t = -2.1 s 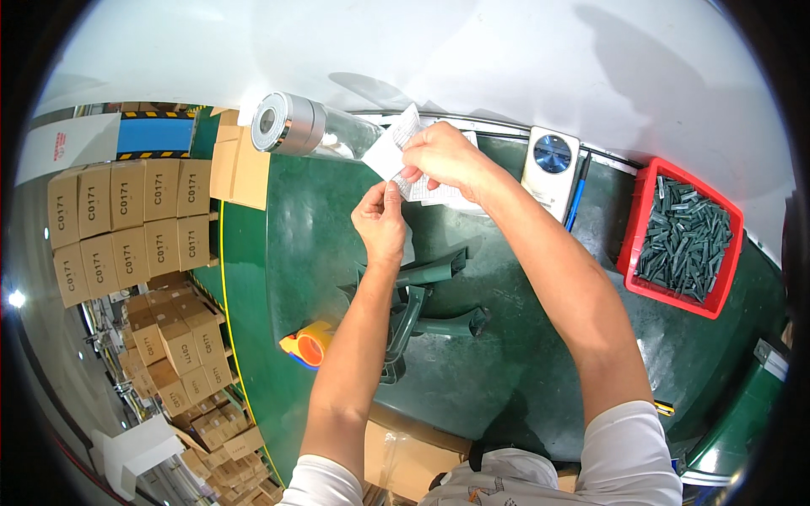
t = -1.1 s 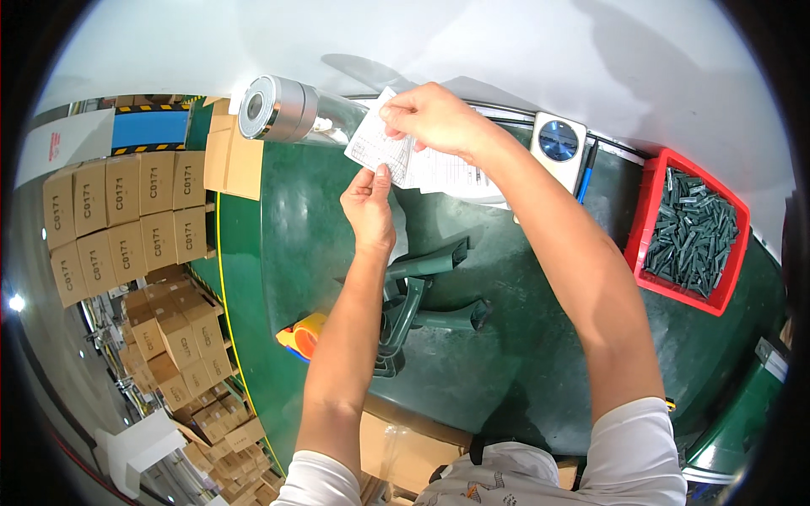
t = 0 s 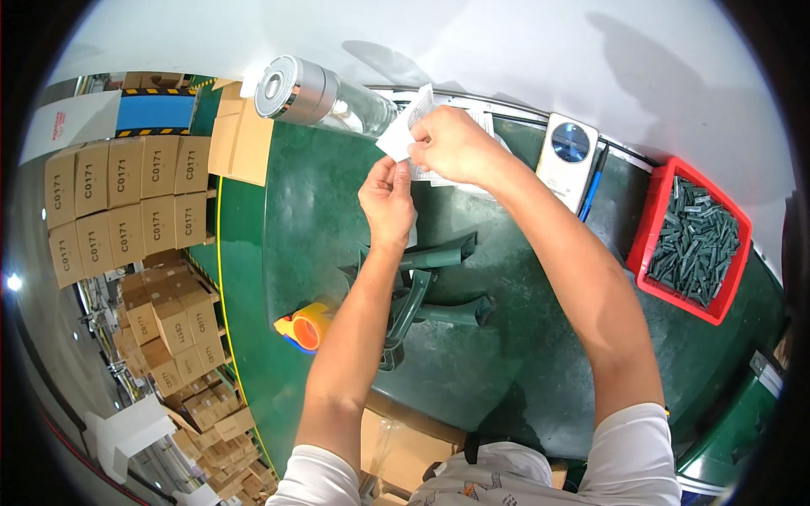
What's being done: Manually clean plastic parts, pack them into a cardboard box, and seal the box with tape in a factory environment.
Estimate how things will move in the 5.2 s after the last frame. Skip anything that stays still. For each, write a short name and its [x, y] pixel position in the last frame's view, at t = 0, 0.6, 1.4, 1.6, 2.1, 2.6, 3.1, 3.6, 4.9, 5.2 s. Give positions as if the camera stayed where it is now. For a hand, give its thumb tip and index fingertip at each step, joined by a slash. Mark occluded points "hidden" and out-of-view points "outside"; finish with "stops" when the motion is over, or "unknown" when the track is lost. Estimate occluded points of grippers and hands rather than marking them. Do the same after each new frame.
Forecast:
white sticker label: [419, 116] [411, 127] [491, 130] [580, 167] [477, 422] [459, 389] [463, 394] [468, 399] hidden hidden
white label backing sheet: [399, 134] [394, 136] [392, 143] [406, 154] [406, 154] [406, 154] [406, 154] [406, 154] hidden hidden
sealed cardboard box: [402, 453] [402, 453] [402, 453] [402, 453] [402, 453] [384, 434] [387, 433] [398, 420] [331, 442] [254, 415]
left hand: [405, 161]/[408, 157] [398, 165]/[399, 160] [380, 163]/[383, 159] [358, 170]/[351, 160] [329, 440]/[320, 435] [401, 480]/[396, 475] [400, 477]/[396, 473] [379, 462]/[389, 461] [312, 466]/[324, 462] [255, 448]/[265, 443]
right hand: [416, 148]/[435, 156] [407, 136]/[421, 150] [532, 130]/[543, 134] [596, 196]/[593, 190] [487, 439]/[481, 431] [476, 410]/[461, 399] [445, 410]/[451, 392] [486, 412]/[491, 404] [339, 408]/[351, 402] [261, 386]/[274, 383]

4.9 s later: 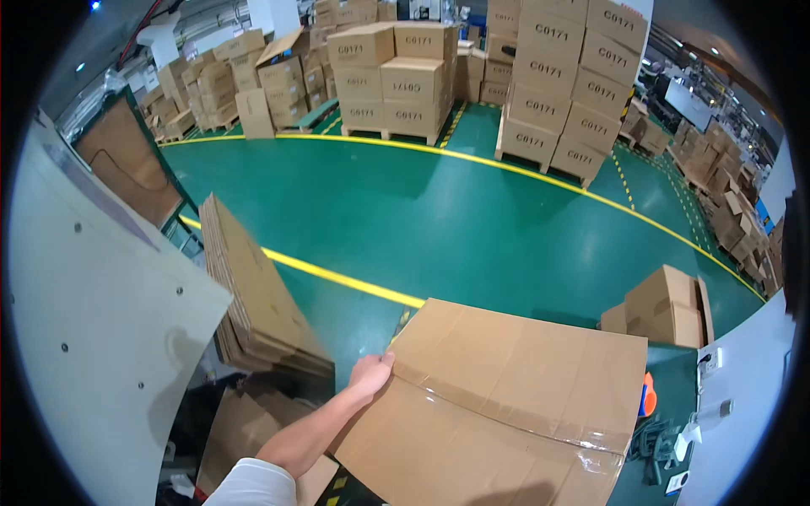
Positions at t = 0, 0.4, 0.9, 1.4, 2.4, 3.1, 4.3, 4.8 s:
sealed cardboard box: [494, 411] [500, 276] [424, 162] [432, 107] [419, 47] [419, 55] [436, 77] hidden
left hand: [387, 352]/[386, 367] [394, 229]/[396, 246] [329, 181]/[332, 195] [368, 102]/[367, 114] [401, 32]/[399, 32] [391, 36]/[391, 38] [442, 114]/[440, 117] [475, 167]/[474, 170]
right hand: [552, 420]/[537, 421] [551, 308]/[535, 316] [519, 172]/[507, 184] [509, 134]/[502, 143] [453, 78]/[450, 84] [442, 86]/[439, 93] [350, 195]/[351, 195] [375, 172]/[375, 176]

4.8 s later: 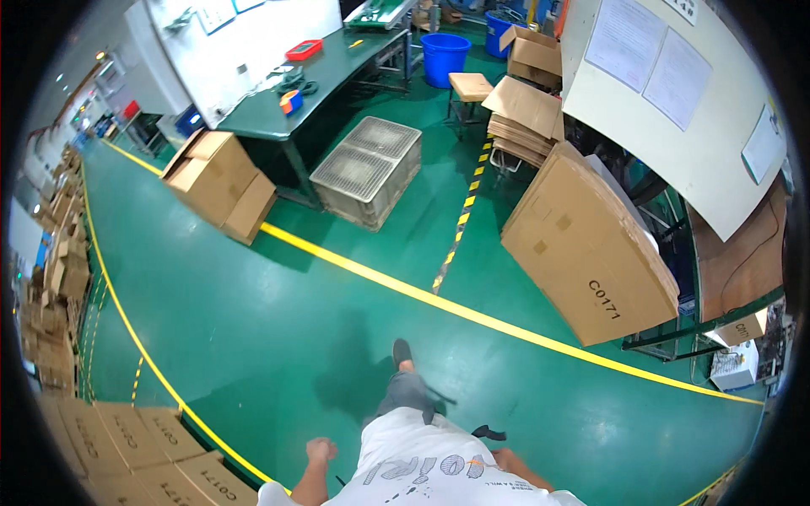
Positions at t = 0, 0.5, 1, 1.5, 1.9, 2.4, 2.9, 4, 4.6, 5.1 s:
foldable empty cardboard box: [586, 253] [586, 253] [586, 253] [578, 264] [565, 275] [546, 262] [482, 240] [459, 248] [467, 256] [469, 247]
left hand: [327, 441]/[329, 440] [328, 243]/[329, 247] [331, 280]/[331, 284] [395, 202]/[393, 207] [441, 203]/[439, 205] [521, 212]/[509, 225] [484, 212]/[465, 211] [377, 196]/[375, 178] [396, 230]/[391, 223] [391, 215]/[387, 211]
right hand: [488, 457]/[488, 455] [577, 272]/[582, 268] [617, 252]/[622, 242] [608, 256]/[610, 254] [599, 277]/[596, 277] [571, 245]/[572, 248] [502, 242]/[500, 237] [547, 220]/[554, 218] [546, 257]/[555, 258] [516, 205]/[516, 177]

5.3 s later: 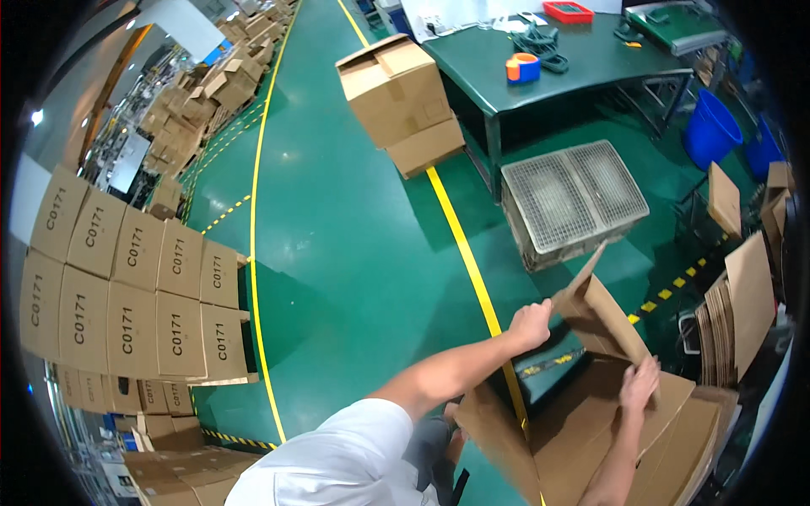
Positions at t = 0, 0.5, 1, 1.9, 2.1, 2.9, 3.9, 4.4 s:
foldable empty cardboard box: [576, 398] [573, 387] [580, 386] [559, 379] [569, 379] [574, 155] [583, 139] [583, 142]
left hand: [535, 323]/[538, 312] [537, 319]/[537, 310] [553, 319]/[549, 306] [516, 371]/[500, 349] [527, 361]/[510, 335] [528, 107]/[518, 86] [488, 144]/[482, 160] [504, 158]/[493, 170]
right hand: [624, 376]/[638, 363] [478, 494]/[478, 493] [534, 410]/[542, 399] [551, 442]/[579, 446] [550, 454]/[571, 454] [573, 249]/[591, 253] [639, 96]/[636, 107] [550, 64]/[541, 50]

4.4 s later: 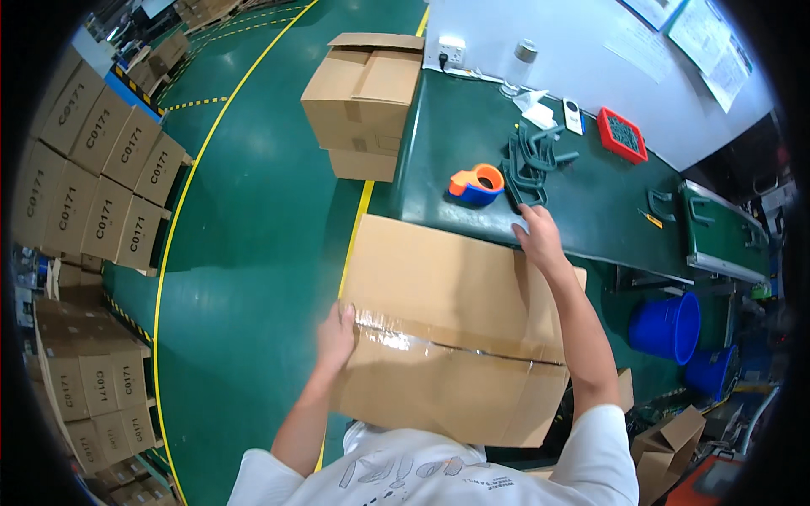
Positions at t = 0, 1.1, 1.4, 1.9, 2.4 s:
foldable empty cardboard box: [456, 335] [416, 308] [391, 305] stops
orange and blue tape dispenser: [476, 185] [419, 339] [409, 339] [421, 343] [414, 338]
left hand: [350, 309]/[344, 302] [363, 298]/[352, 287] [397, 344]/[399, 330] [419, 355]/[421, 352] [408, 344]/[404, 347]
right hand: [518, 230]/[526, 207] [462, 367]/[459, 349] [469, 372]/[461, 354] [481, 370]/[467, 357] [480, 373]/[465, 354]

